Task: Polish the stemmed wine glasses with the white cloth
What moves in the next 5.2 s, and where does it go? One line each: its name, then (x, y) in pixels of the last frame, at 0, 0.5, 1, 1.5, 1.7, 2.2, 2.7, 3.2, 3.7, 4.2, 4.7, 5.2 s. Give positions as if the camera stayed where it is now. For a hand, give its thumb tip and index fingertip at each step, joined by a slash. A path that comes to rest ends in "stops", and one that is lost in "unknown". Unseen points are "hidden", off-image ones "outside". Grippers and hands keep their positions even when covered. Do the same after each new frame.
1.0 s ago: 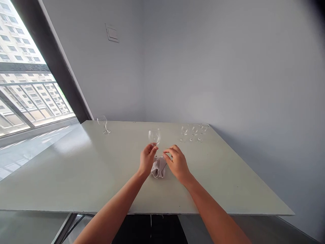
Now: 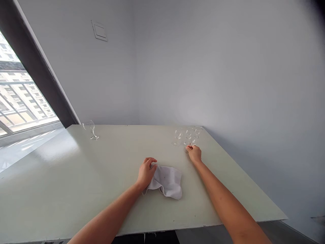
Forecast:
white cloth: (167, 182) (167, 182) (167, 182) (165, 180) (165, 179) (164, 174) (158, 150) (152, 154) (157, 157) (156, 157) (157, 165) (157, 170)
clear stemmed wine glass: (90, 129) (90, 129) (87, 132) (94, 131) (102, 134) (127, 142) (144, 144) (145, 153) (149, 157) (148, 155) (149, 162) (150, 168)
left hand: (155, 165)/(157, 163) (150, 160)/(152, 157) (98, 137)/(90, 136) (103, 134)/(100, 133) (110, 137)/(108, 137) (132, 149)/(132, 148) (141, 151)/(143, 151) (142, 154)/(144, 148) (148, 160)/(146, 161) (146, 160)/(146, 158) (146, 166)/(147, 156) (149, 170)/(147, 164)
right hand: (187, 147)/(187, 148) (186, 147)/(187, 147) (187, 163)/(187, 162) unknown

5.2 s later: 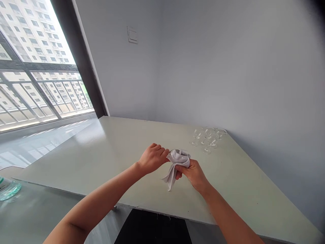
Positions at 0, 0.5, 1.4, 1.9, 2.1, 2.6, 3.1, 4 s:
white cloth: (177, 163) (190, 150) (173, 152) (166, 168) (168, 159) (170, 160) (172, 169) (172, 169)
clear stemmed wine glass: (175, 157) (166, 148) (172, 154) (166, 149) (163, 150) (162, 143) (180, 137) (198, 138)
left hand: (170, 160)/(168, 155) (161, 157)/(158, 162) (167, 160)/(169, 154) (168, 151)/(168, 143) (169, 148)/(164, 141) (168, 141)/(159, 137) (187, 141)/(178, 130) (184, 152)/(182, 146)
right hand: (176, 165)/(177, 172) (190, 162)/(181, 153) (181, 150)/(176, 151) (170, 158)/(165, 159) (166, 160)/(165, 162) (173, 168)/(166, 163) (184, 148)/(183, 145) (195, 144)/(195, 144)

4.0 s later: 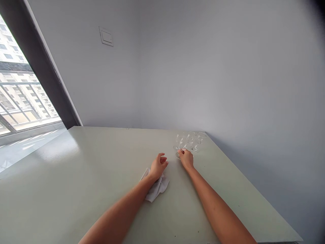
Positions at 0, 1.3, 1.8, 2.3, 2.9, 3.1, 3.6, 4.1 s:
white cloth: (156, 187) (156, 187) (156, 187) (156, 187) (164, 185) (176, 185) stops
clear stemmed wine glass: (181, 144) (180, 147) (180, 147) (180, 147) (180, 147) (180, 147) (180, 143) (154, 140)

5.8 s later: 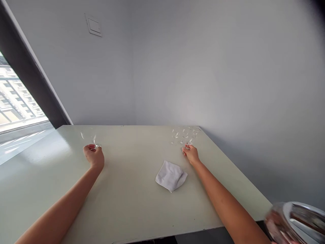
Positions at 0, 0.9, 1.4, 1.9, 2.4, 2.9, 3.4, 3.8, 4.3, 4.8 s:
clear stemmed wine glass: (187, 140) (136, 147) (83, 149) (83, 149) (78, 148) stops
clear stemmed wine glass: (175, 136) (175, 136) (175, 136) (172, 136) (159, 139) (121, 151) (70, 163) (71, 156) (67, 156) (67, 156)
clear stemmed wine glass: (186, 134) (186, 134) (186, 134) (186, 134) (186, 134) (186, 134) (185, 135) (177, 134) (117, 156) (60, 171)
left hand: (99, 148)/(94, 146) (140, 154)/(141, 152) (92, 153)/(92, 153) (91, 153)/(91, 152) (83, 155)/(78, 150) (127, 156)/(128, 156) (81, 167)/(82, 169) (78, 161)/(77, 160) (123, 167)/(126, 164) (74, 175)/(76, 176)
right hand: (183, 148)/(184, 146) (143, 160)/(141, 159) (175, 149)/(174, 148) (168, 142)/(170, 139) (155, 145)/(156, 144) (144, 157)/(144, 155) (177, 142)/(181, 139) (171, 140)/(173, 138) (118, 169)/(117, 159) (165, 156)/(164, 154)

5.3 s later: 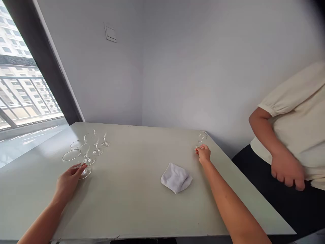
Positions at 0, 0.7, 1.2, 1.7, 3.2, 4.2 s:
white cloth: (176, 178) (176, 178) (176, 178) (176, 178) (163, 179) (215, 165)
clear stemmed wine glass: (202, 139) (159, 143) (89, 171) (65, 175) stops
left hand: (87, 165)/(86, 166) (121, 170)/(122, 164) (100, 177)/(100, 173) (79, 179)/(79, 178) (101, 191)/(96, 185) (101, 190)/(98, 185)
right hand: (197, 147)/(199, 144) (155, 153)/(155, 148) (140, 182)/(136, 174) (180, 178)/(178, 176) (162, 162)/(160, 164) (208, 164)/(210, 158)

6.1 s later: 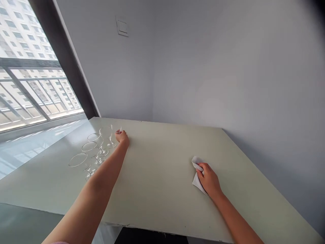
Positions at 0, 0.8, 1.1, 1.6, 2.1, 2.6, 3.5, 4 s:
white cloth: (199, 174) (165, 163) (166, 175) (176, 179) (180, 185) (177, 179) (174, 139) (173, 145)
clear stemmed wine glass: hidden (161, 152) (165, 160) (172, 166) (176, 166) (173, 165) (167, 142) (166, 145)
right hand: (198, 169)/(198, 167) (171, 167)/(169, 157) (167, 174)/(167, 175) (178, 174)/(177, 177) (182, 175)/(180, 177) (180, 170)/(175, 169) (171, 151)/(169, 140) (168, 133)/(169, 140)

